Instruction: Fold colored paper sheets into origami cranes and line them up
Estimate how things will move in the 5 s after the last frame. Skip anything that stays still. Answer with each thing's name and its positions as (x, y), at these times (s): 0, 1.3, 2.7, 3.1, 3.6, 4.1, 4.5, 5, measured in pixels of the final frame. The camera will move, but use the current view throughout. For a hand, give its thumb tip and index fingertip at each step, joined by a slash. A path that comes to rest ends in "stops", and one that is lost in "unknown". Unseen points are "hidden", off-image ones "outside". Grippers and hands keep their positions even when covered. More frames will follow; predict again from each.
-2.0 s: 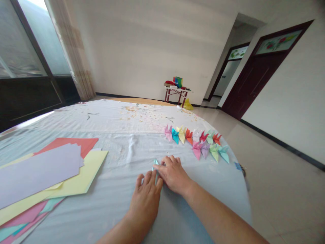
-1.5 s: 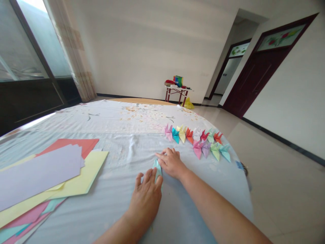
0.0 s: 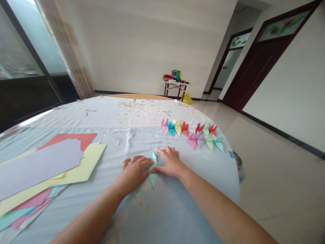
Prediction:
left hand: (151, 170)/(155, 164) (146, 180)/(155, 165) (151, 165)/(150, 168) (151, 165)/(149, 168) (151, 162)/(149, 166) (150, 162)/(148, 164) (151, 163)/(151, 161) (151, 163)/(150, 157)
right hand: (152, 172)/(155, 152) (158, 173)/(151, 166) (155, 164)/(158, 167) (154, 162)/(158, 166) (154, 160)/(159, 165) (154, 161)/(158, 165) (154, 161)/(158, 164) (154, 162)/(159, 160)

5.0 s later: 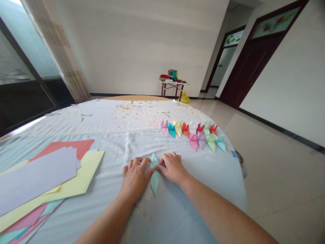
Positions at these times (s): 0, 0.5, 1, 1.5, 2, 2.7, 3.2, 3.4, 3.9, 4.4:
mint green partly folded origami paper: (154, 174) (154, 175) (154, 174) (152, 171) (154, 177) (153, 172) (153, 168) stops
left hand: (153, 169)/(152, 162) (153, 169)/(154, 159) (155, 169)/(155, 170) (152, 163)/(151, 165) (151, 169)/(150, 162) (150, 183)/(154, 183) (150, 175)/(148, 182) (151, 173)/(147, 182) (152, 174)/(149, 171) (152, 175)/(152, 172)
right hand: (156, 167)/(161, 164) (155, 168)/(155, 160) (156, 167)/(158, 164) (165, 167)/(151, 161) (157, 178)/(153, 176) (157, 177)/(156, 176) (156, 174)/(159, 174) (156, 172)/(159, 174) (156, 173)/(160, 174) (154, 165)/(157, 168)

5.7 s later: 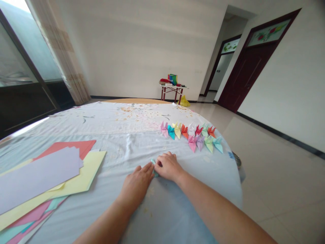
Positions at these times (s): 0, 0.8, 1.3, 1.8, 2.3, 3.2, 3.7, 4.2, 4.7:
left hand: (151, 175)/(155, 167) (151, 176)/(154, 169) (151, 176)/(154, 173) (151, 176)/(154, 173) (152, 175)/(154, 172) (151, 174)/(151, 164) (156, 165)/(154, 162) stops

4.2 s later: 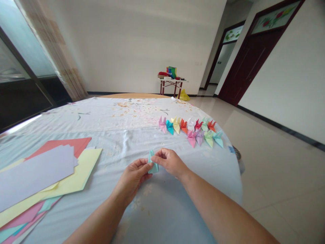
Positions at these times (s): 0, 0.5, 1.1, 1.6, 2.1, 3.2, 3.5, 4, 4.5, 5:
mint green partly folded origami paper: (153, 163) (153, 163) (153, 164) (155, 165) (160, 172) (151, 152) stops
left hand: (154, 163)/(151, 164) (153, 161)/(152, 165) (152, 161)/(153, 164) (155, 163)/(154, 167) (161, 168)/(159, 172) (152, 158)/(151, 161) (151, 157)/(151, 162) (151, 160)/(153, 161) (147, 161)/(152, 158) (150, 158)/(150, 156)
right hand: (152, 159)/(154, 159) (154, 157)/(153, 159) (154, 157)/(154, 160) (153, 164)/(151, 156) (161, 146)/(160, 148) (154, 158)/(156, 158) (153, 158)/(155, 159) (153, 159)/(153, 159) (151, 161)/(154, 158) (155, 155)/(154, 156)

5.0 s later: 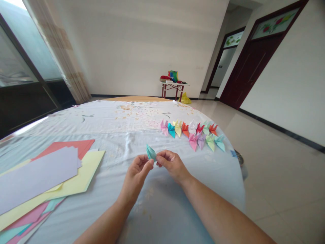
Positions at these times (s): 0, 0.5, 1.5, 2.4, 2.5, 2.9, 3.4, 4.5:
mint green partly folded origami paper: (151, 154) (153, 154) (156, 166) stops
left hand: (153, 160)/(153, 159) (154, 163)/(145, 155) (154, 174)/(159, 172) (155, 179)/(160, 176) (154, 180)/(159, 176) (155, 184)/(160, 175) (155, 184)/(160, 173) (157, 183)/(159, 178)
right hand: (158, 158)/(156, 159) (156, 159)/(157, 159) (159, 167)/(159, 162) (158, 164)/(155, 162) (158, 162)/(155, 158) (156, 169)/(151, 167) (159, 163)/(153, 159) (158, 162)/(160, 159)

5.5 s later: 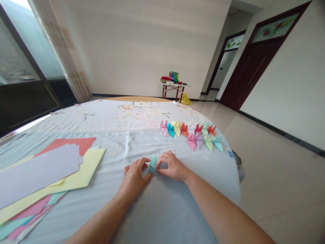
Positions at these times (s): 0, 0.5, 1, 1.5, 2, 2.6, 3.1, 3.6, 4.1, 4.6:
mint green partly folded origami paper: (153, 165) (154, 168) (154, 172) (155, 172) (155, 172) (153, 168) (152, 157) (155, 166) (151, 167) (151, 167)
left hand: (151, 173)/(150, 163) (152, 175)/(155, 175) (149, 179)/(155, 181) (145, 184)/(156, 177) (145, 185)/(156, 176) (158, 184)/(155, 173) (153, 161)/(151, 157) (155, 169)/(151, 176) (150, 169)/(143, 175) (149, 170)/(147, 165)
right hand: (156, 173)/(157, 170) (159, 176)/(159, 176) (163, 173)/(155, 172) (163, 176)/(153, 176) (162, 176)/(158, 176) (161, 167)/(157, 167) (163, 158)/(159, 153) (156, 161)/(156, 152) (153, 165)/(156, 163) (153, 167)/(154, 163)

